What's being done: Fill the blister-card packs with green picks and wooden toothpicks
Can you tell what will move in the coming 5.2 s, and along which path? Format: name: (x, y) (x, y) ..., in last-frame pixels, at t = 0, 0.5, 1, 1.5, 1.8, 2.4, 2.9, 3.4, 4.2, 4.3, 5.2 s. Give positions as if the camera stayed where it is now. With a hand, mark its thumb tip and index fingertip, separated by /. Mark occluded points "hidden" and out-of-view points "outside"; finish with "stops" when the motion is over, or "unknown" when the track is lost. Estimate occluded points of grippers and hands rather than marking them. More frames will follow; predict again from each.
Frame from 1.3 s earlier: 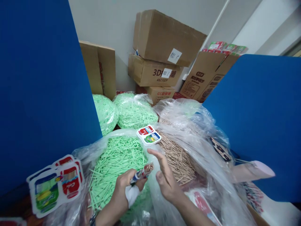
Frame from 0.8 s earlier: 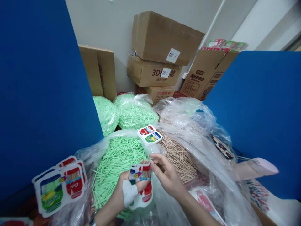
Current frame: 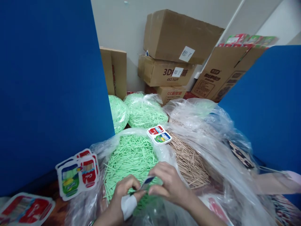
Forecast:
red and green soda-print pack: (146, 184) (138, 190) (148, 213) (141, 209) (144, 203) (134, 167) (133, 167) (136, 167) (131, 164) (129, 166) (129, 167)
bunch of green picks: hidden hidden hidden (131, 157) (137, 152) (155, 131) (141, 144) (147, 147) (133, 160) hidden hidden
left hand: (143, 189)/(137, 196) (128, 198)/(125, 205) (137, 217)/outside (126, 223)/(122, 225) (135, 222)/(124, 217) (131, 180)/(123, 187) (132, 176)/(124, 182) (134, 177)/(127, 183) (132, 172)/(125, 180) (131, 173)/(125, 180) (126, 170)/(124, 165)
right hand: (149, 189)/(150, 177) (143, 166)/(138, 168) (126, 168)/(127, 168) (130, 165)/(129, 164) (132, 153)/(133, 158) (150, 134)/(147, 133) (137, 152)/(132, 151) (142, 152)/(135, 152) (137, 156)/(130, 152) (135, 160)/(127, 149) (136, 158)/(135, 160)

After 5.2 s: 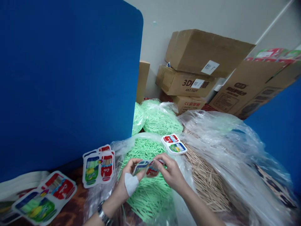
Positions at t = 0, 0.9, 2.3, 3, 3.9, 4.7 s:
red and green soda-print pack: (148, 168) (141, 170) (145, 175) (140, 173) (102, 169) (100, 168)
right hand: (156, 161)/(154, 163) (153, 158)/(150, 154) (158, 160)/(160, 154) (149, 166)/(147, 165) (149, 185)/(147, 182) (179, 156)/(176, 154)

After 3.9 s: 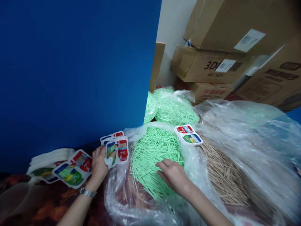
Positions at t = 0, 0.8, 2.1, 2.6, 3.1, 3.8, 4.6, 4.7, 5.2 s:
red and green soda-print pack: (75, 169) (75, 169) (75, 169) (74, 171) (102, 171) (113, 153) hidden hidden hidden
stack of filled soda-print packs: (114, 143) (114, 143) (114, 143) (114, 143) (114, 143) (113, 150) (109, 159) (101, 161) (93, 173)
left hand: (115, 153)/(110, 148) (166, 177)/(170, 171) (73, 181)/(60, 181) (75, 175)/(69, 172) (98, 171)/(96, 165) (110, 154)/(97, 145) (108, 171)/(109, 158) (101, 171)/(102, 157) (95, 188)/(93, 171)
right hand: (161, 170)/(159, 168) (194, 147)/(191, 145) unknown

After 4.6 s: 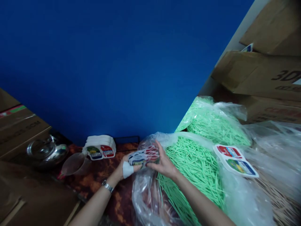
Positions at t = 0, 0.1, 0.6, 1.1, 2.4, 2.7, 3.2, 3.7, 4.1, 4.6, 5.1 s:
stack of filled soda-print packs: (143, 156) (139, 156) (129, 164) (127, 173) (125, 171) (126, 177) (121, 173) (121, 174) stops
left hand: (142, 167)/(142, 155) (137, 165)/(137, 151) (128, 177)/(127, 161) (125, 183)/(121, 166) (124, 181)/(121, 167) (124, 181)/(122, 169) (123, 180)/(122, 169) (123, 179)/(123, 169) (123, 180)/(123, 170) stops
right hand: (149, 164)/(155, 141) (144, 162)/(151, 138) (137, 174)/(141, 148) (133, 178)/(133, 157) (132, 173)/(130, 153) (132, 177)/(130, 155) (132, 177)/(119, 176) (126, 181)/(120, 177) (123, 184)/(119, 181) (125, 186)/(119, 178) (123, 186)/(120, 173)

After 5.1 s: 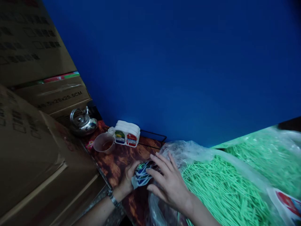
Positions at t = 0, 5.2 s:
left hand: (143, 174)/(144, 166) (132, 145)/(133, 133)
right hand: (149, 185)/(147, 170) (180, 203)/(178, 202)

